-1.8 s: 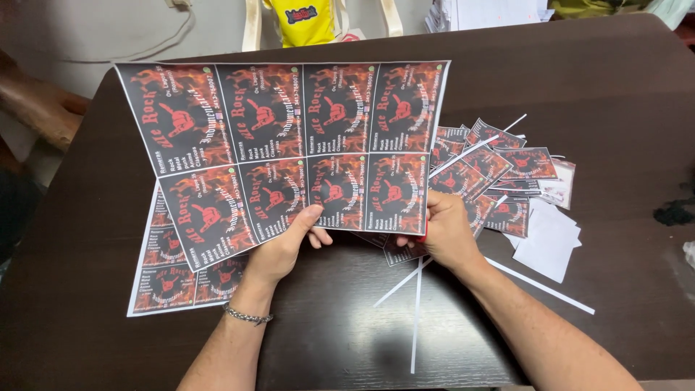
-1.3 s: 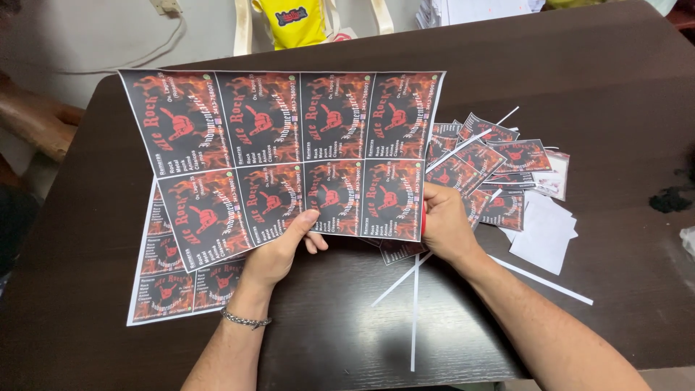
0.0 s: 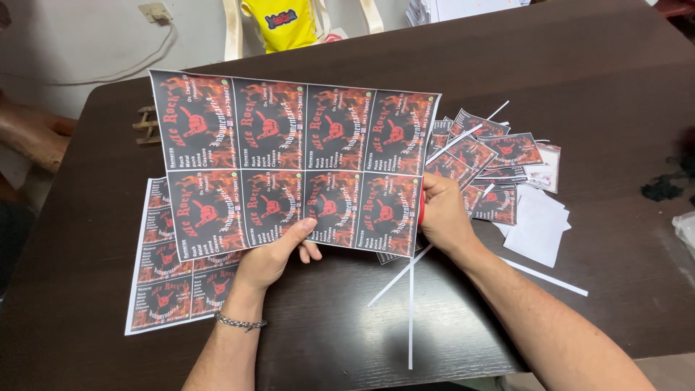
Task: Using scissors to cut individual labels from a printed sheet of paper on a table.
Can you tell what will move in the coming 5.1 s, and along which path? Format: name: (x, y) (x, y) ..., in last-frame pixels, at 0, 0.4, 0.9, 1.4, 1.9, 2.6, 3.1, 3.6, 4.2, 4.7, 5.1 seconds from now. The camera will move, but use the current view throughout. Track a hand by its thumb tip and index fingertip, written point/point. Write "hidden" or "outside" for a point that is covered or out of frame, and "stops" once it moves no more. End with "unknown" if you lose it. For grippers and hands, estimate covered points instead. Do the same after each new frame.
red and black printed label sheet: (300, 169) (303, 171) (306, 172) (310, 175) (315, 176) (317, 174) (295, 146) (214, 134) (269, 139) stops
red-handled scissors: (421, 206) (425, 205) (428, 203) (431, 201) (437, 191) (461, 161) (417, 182) (374, 220) (352, 251) stops
left hand: (312, 229)/(315, 250) (313, 231)/(315, 252) (313, 232)/(315, 252) (317, 233)/(318, 254) (318, 235)/(318, 257) (315, 232)/(315, 250) (266, 190)/(266, 194) (240, 182)/(231, 184) (274, 195)/(268, 193) (271, 195)/(265, 188) (271, 194)/(264, 187)
right hand: (381, 199)/(387, 186) (384, 191)/(390, 182) (387, 194)/(393, 181) (390, 193)/(398, 180) (396, 184)/(403, 171) (479, 135)/(440, 145) (388, 198)/(400, 180) (360, 250)/(364, 248) (338, 280)/(351, 281) stops

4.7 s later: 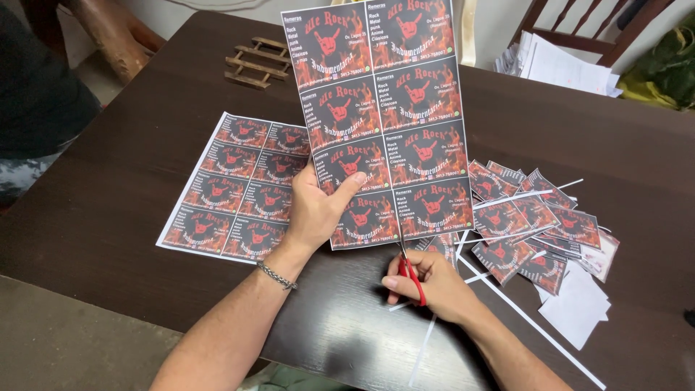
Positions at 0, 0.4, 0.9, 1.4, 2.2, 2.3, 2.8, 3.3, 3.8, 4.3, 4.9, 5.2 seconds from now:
red and black printed label sheet: (380, 125) (381, 124) (381, 125) (381, 125) (403, 138) (402, 138) (401, 139) (408, 144) (415, 152) (415, 152) (424, 161) (429, 168)
red-handled scissors: (404, 260) (404, 259) (405, 260) (405, 260) (409, 264) (410, 264) (410, 265) (412, 265) (415, 266) (417, 271) (420, 276) (423, 274)
left hand: (362, 176)/(356, 168) (362, 175)/(355, 166) (361, 175)/(355, 165) (362, 175)/(355, 166) (383, 196)/(365, 174) (385, 197)/(366, 175) (383, 198)/(364, 176) (388, 203)/(371, 180) (394, 208)/(379, 186) (395, 209)/(378, 186) (400, 216)/(387, 192) (405, 222)/(391, 196)
right hand: (382, 279)/(392, 285) (382, 279)/(391, 285) (381, 278)/(396, 288) (380, 278)/(401, 290) (383, 278)/(391, 284) (384, 276)/(391, 283) (385, 276)/(393, 284) (386, 273)/(393, 283) (389, 274)/(394, 282) (388, 275)/(390, 277) (393, 273)/(396, 272) (394, 272)/(393, 263)

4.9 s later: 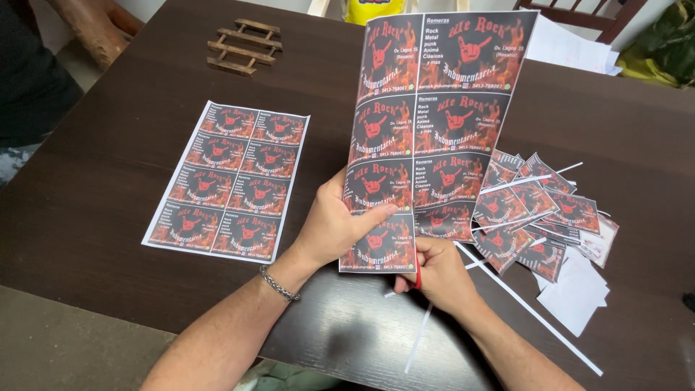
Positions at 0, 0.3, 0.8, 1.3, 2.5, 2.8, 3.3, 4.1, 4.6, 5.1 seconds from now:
red and black printed label sheet: (418, 148) (424, 155) (428, 162) (407, 170) (422, 177) (415, 176) (421, 181) (422, 185) (430, 194) (437, 201)
red-handled scissors: (417, 266) (420, 264) (421, 261) (412, 257) (422, 251) (418, 254) (422, 259) (420, 263) (424, 258) (429, 256)
left hand: (395, 207)/(381, 182) (400, 213)/(385, 186) (401, 219)/(390, 192) (375, 182)/(355, 164) (386, 194)/(368, 171) (378, 184)/(363, 162) (385, 190)/(370, 166) (385, 191)/(369, 167) (393, 199)/(379, 172) (401, 207)/(387, 178)
right hand: (389, 264)/(392, 262) (390, 264)/(389, 254) (384, 262)/(386, 249) (381, 267)/(380, 248) (390, 271)/(394, 270) (377, 269)/(386, 261) (373, 262)/(386, 258) (376, 263)/(383, 252) (381, 262)/(387, 253) (384, 254)/(393, 252)

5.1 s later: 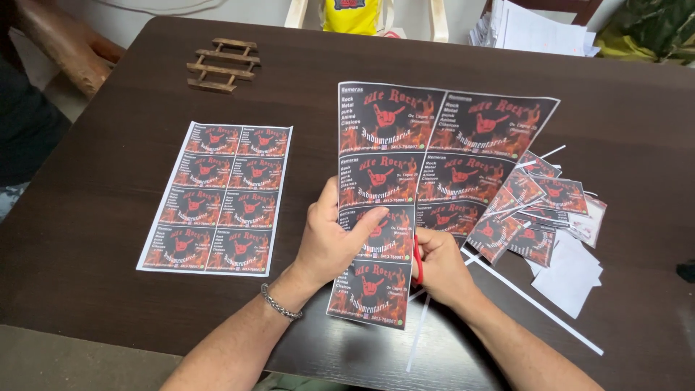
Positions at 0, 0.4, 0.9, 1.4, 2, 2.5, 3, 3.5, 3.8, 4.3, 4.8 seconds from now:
red and black printed label sheet: (417, 200) (419, 205) (405, 213) (401, 225) (406, 233) (408, 243) (410, 249) (414, 258) (397, 265) (396, 271) (397, 276)
red-handled scissors: (417, 254) (417, 255) (411, 259) (410, 266) (414, 268) (416, 264) (418, 260) (424, 260) (406, 263) stops
left hand: (383, 209)/(366, 182) (385, 210)/(370, 184) (366, 199)/(344, 169) (368, 193)/(349, 172) (375, 202)/(359, 178) (381, 209)/(367, 180) (382, 216)/(371, 185) (388, 223)/(379, 192) (370, 199)/(347, 161) (370, 201)/(351, 159) (377, 208)/(362, 174)
right hand: (373, 256)/(382, 253) (382, 255)/(389, 251) (375, 264)/(378, 249) (373, 269)/(376, 255) (372, 264)/(375, 249) (375, 261)/(378, 245) (381, 259)/(387, 248) (384, 253)/(387, 239) (383, 265)/(388, 260) (379, 269)/(380, 258) (377, 263)/(374, 257)

